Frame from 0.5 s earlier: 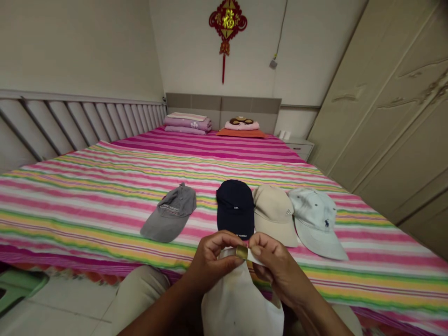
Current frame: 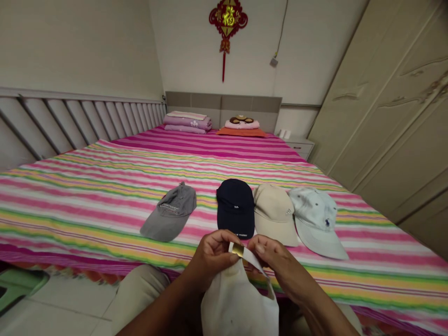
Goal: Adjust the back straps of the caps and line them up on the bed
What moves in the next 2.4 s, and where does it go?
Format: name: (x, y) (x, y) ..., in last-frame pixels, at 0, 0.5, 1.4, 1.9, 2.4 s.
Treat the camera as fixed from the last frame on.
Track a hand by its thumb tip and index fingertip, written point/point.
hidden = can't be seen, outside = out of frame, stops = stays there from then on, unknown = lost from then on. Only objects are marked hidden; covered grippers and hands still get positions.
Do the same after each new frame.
white baseball cap with brass buckle: (238, 297) (237, 299) (237, 303) (237, 306) (231, 284)
left hand: (240, 257)/(238, 245) (238, 259)/(237, 246) (229, 247)/(237, 247) (235, 260)/(234, 259) (217, 221)/(219, 224)
right hand: (252, 245)/(253, 259) (249, 246)/(248, 267) (246, 252)/(251, 264) (246, 255)/(252, 266) (259, 253)/(246, 256)

